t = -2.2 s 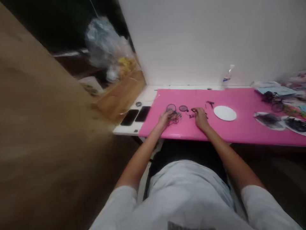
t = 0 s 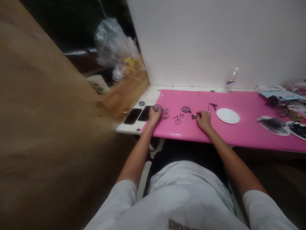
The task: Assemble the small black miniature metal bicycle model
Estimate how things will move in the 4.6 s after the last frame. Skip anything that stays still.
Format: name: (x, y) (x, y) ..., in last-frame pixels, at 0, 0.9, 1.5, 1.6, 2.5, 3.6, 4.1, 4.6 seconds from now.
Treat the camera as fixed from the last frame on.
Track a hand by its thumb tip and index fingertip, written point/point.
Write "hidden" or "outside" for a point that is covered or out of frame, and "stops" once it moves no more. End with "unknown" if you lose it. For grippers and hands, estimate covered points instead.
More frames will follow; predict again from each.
right hand: (198, 117)/(196, 114) (198, 117)/(195, 116) (192, 118)/(189, 117) (189, 119)/(188, 119) (189, 120)/(188, 121) stops

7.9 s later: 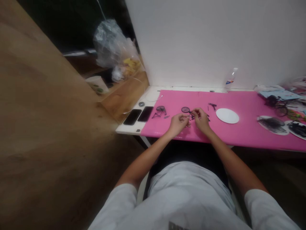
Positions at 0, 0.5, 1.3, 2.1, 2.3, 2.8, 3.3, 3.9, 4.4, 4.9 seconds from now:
small black bicycle part with ring: (188, 119) (188, 118) (188, 119) (182, 118) stops
left hand: (191, 117)/(189, 118) (190, 119)/(190, 118) (190, 120)/(190, 119) (184, 118)/(182, 118) stops
right hand: (193, 111)/(192, 112) (192, 111)/(191, 112) (191, 112)/(190, 114) (187, 121)/(187, 121) stops

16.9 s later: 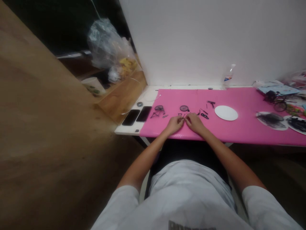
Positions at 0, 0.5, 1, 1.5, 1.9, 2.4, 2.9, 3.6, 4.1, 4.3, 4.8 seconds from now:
left hand: (184, 120)/(184, 122) (184, 121)/(185, 122) (184, 120)/(184, 122) (184, 120)/(184, 122) (183, 119)/(185, 120) (183, 118)/(185, 119) (183, 117)/(185, 118) (184, 117)/(184, 119) (183, 115)/(183, 117) stops

